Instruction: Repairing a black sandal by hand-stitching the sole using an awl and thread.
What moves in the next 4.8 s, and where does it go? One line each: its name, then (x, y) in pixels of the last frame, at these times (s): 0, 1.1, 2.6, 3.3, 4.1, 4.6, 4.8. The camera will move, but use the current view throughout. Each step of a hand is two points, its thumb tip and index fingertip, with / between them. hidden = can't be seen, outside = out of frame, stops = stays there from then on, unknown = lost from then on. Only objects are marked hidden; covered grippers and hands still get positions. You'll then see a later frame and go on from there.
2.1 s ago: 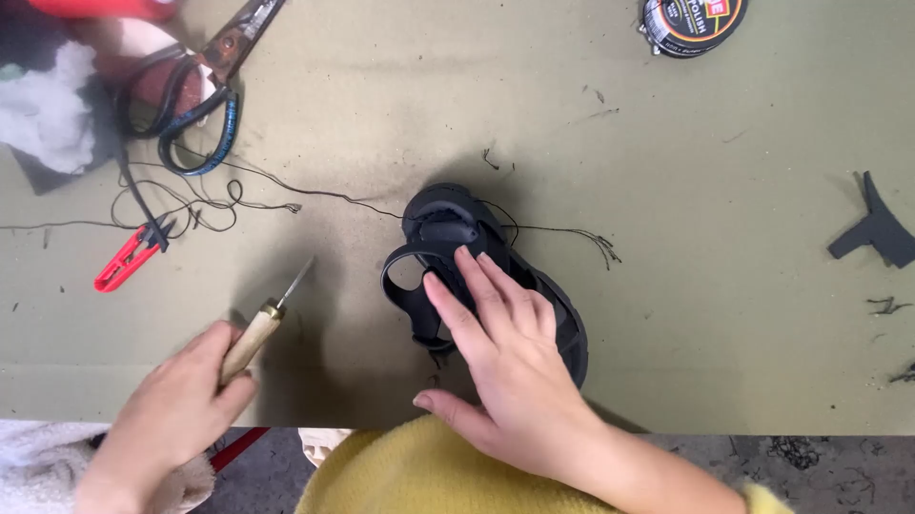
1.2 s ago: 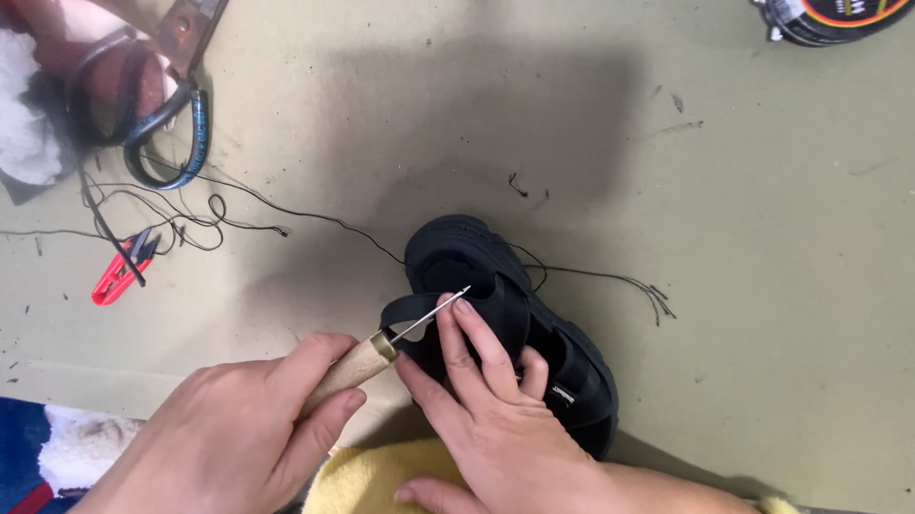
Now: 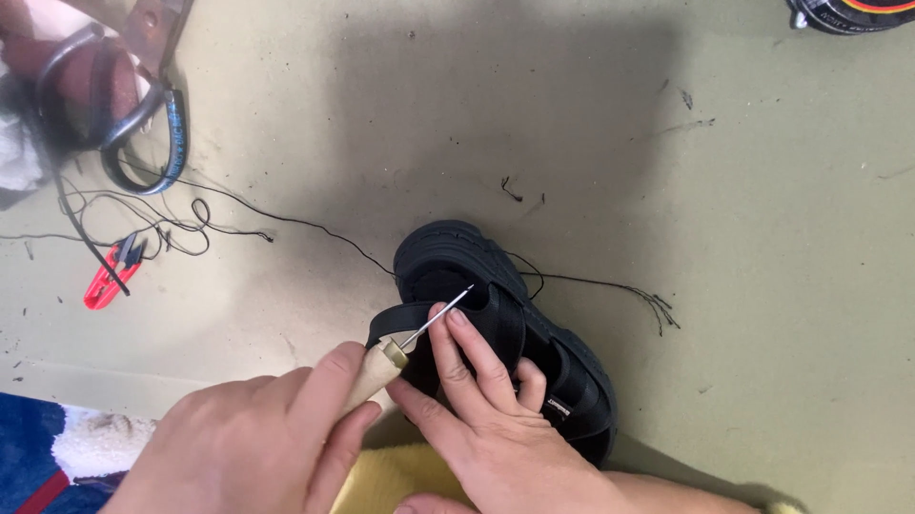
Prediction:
wooden-handled stitching awl: (386, 358) (386, 356) (377, 339) (382, 331) (373, 326) (362, 335) (354, 337)
black sandal: (503, 336) (505, 341) (488, 328) (497, 318) stops
left hand: (361, 408)/(349, 361) (374, 403)/(370, 356) (379, 364)/(339, 366) (386, 353)/(350, 350) (373, 340)/(342, 356) (355, 363)/(336, 340) (345, 365)/(324, 346)
right hand: (390, 497)/(389, 377) (391, 497)/(390, 373) (411, 404)/(388, 376) (408, 368)/(391, 364) (387, 368)/(425, 293) (395, 361)/(426, 298) (405, 368)/(391, 320)

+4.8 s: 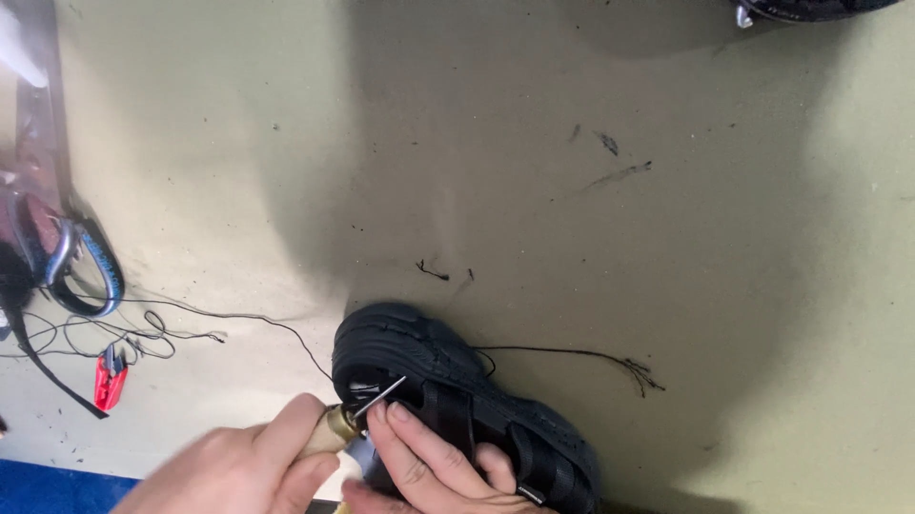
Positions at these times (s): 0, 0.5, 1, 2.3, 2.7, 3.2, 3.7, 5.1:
wooden-handled stitching awl: (336, 425) (337, 443) (341, 443) (358, 434) (367, 429) (375, 421) (387, 408) outside
black sandal: (462, 415) (459, 422) (459, 428) (471, 418) (477, 414) (477, 414) (477, 413) outside
long black thread: (562, 351) (562, 351) (562, 351) (562, 351) (562, 351) (562, 351) (562, 351) (513, 399)
left hand: (328, 463)/(307, 441) (339, 474)/(306, 442) (335, 478)/(316, 448) (364, 471)/(335, 442) (375, 458)/(340, 461) (382, 448)/(352, 465) (390, 437)/(357, 453) outside
right hand: (363, 496)/(333, 458) (382, 496)/(356, 452) (391, 504)/(358, 459) outside outside outside outside outside

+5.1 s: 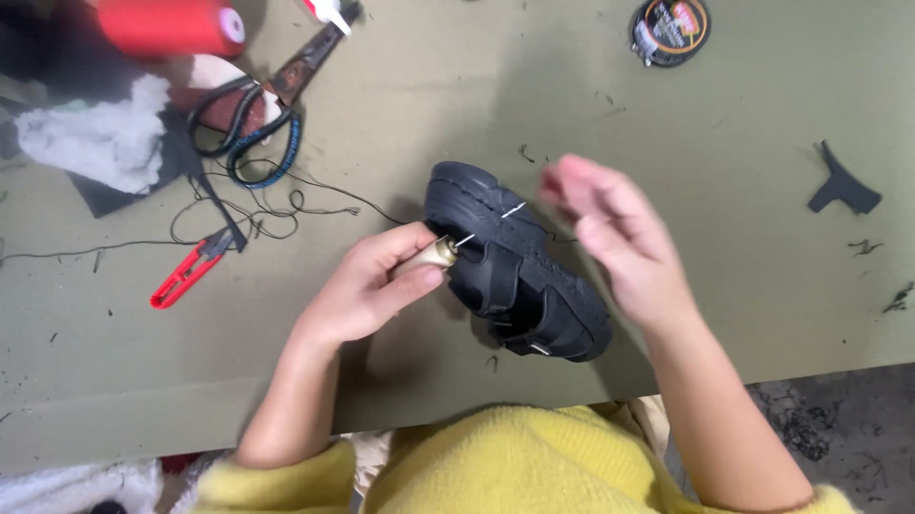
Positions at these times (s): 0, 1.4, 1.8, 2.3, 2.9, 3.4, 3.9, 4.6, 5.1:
wooden-handled stitching awl: (439, 254) (413, 261) (415, 260) (417, 252) stops
black sandal: (515, 267) (495, 286) stops
long black thread: (560, 236) (517, 93) (517, 87) (556, 131) (511, 169) (507, 177) (545, 163) (501, 181) (493, 144)
left hand: (440, 270)/(436, 274) (416, 277)/(398, 290) (416, 276)/(413, 286) (422, 272)/(414, 264) stops
right hand: (581, 227)/(569, 168) (527, 119)/(538, 130) (532, 111)/(532, 131) (542, 91)/(542, 105) (514, 174)/(494, 172) (497, 174)/(489, 163) (605, 128)/(589, 135) (493, 199)/(498, 186) (508, 126)/(502, 141)

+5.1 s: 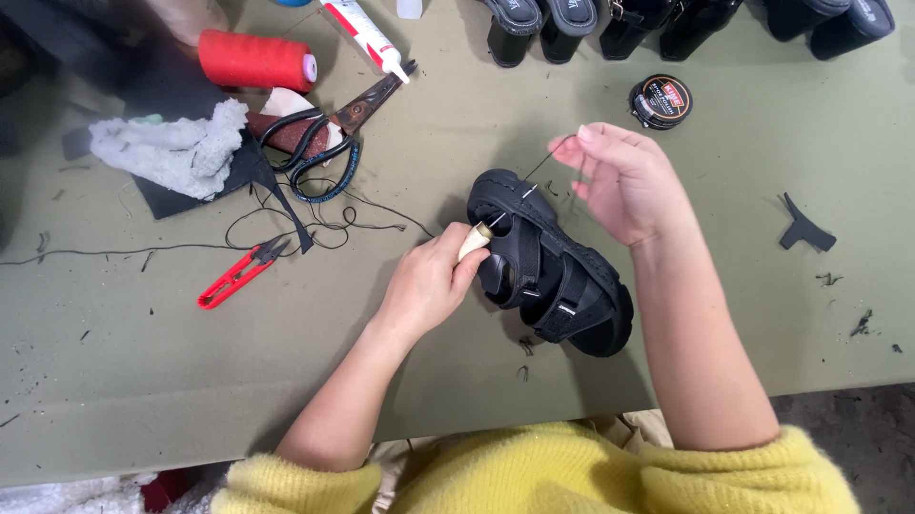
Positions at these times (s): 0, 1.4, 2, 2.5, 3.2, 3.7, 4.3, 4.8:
wooden-handled stitching awl: (479, 236) (478, 235) (479, 233) (485, 236) (492, 234) (490, 245) (485, 257) (479, 261)
long black thread: (553, 151) (538, 182) (538, 185) (402, 216) (411, 215) stops
left hand: (482, 253)/(469, 247) (481, 254)/(471, 245) (482, 252)/(471, 245) (492, 251)/(483, 254) (484, 238)/(497, 263) (487, 253)/(493, 276) (475, 264)/(493, 284) (470, 267)/(486, 290)
right hand: (577, 131)/(571, 143) (540, 192)/(545, 184) (549, 196)/(550, 193) (507, 237)/(531, 194) (521, 222)/(540, 190) (517, 223)/(536, 196) (513, 225)/(526, 197) (512, 224)/(522, 196)

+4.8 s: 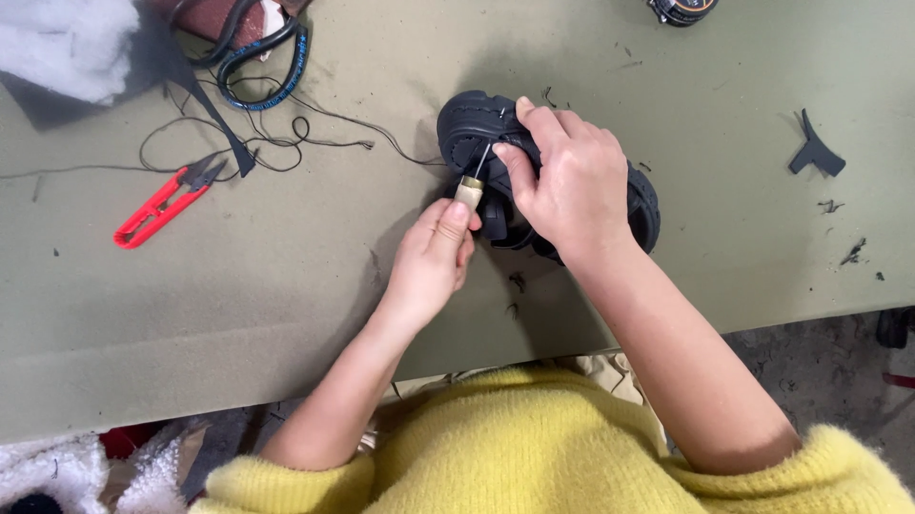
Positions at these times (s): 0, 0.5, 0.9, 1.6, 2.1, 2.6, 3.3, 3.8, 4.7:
wooden-handled stitching awl: (467, 193) (463, 202) (460, 206) (455, 214) (458, 219) (451, 239) (442, 230) (435, 230) (424, 232)
left hand: (458, 201)/(476, 228) (466, 212)/(461, 231) (467, 220)/(457, 234) (466, 233)/(443, 241) (439, 218)/(470, 248) (440, 249)/(461, 269) (439, 239)/(451, 265) (438, 241)/(445, 267) (424, 242)/(429, 271)

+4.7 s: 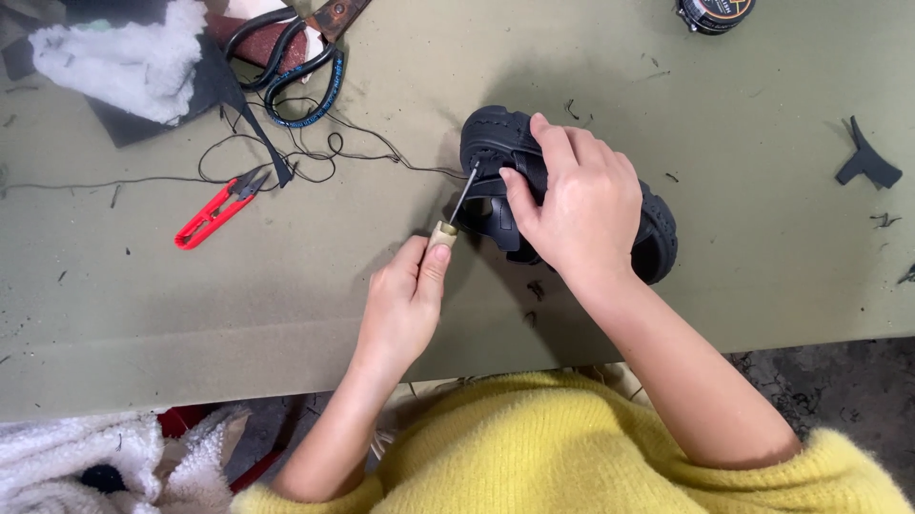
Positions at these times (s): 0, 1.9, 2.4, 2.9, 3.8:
wooden-handled stitching awl: (442, 237) (445, 252) (445, 252) (445, 252) (395, 188)
black sandal: (558, 197) (576, 215) stops
long black thread: (393, 150) (393, 150) (393, 150) (393, 150) (439, 163)
right hand: (513, 171)/(537, 125) (676, 73)/(649, 82) (666, 74)/(646, 82) (622, 102)/(614, 98) (585, 161)/(581, 159)

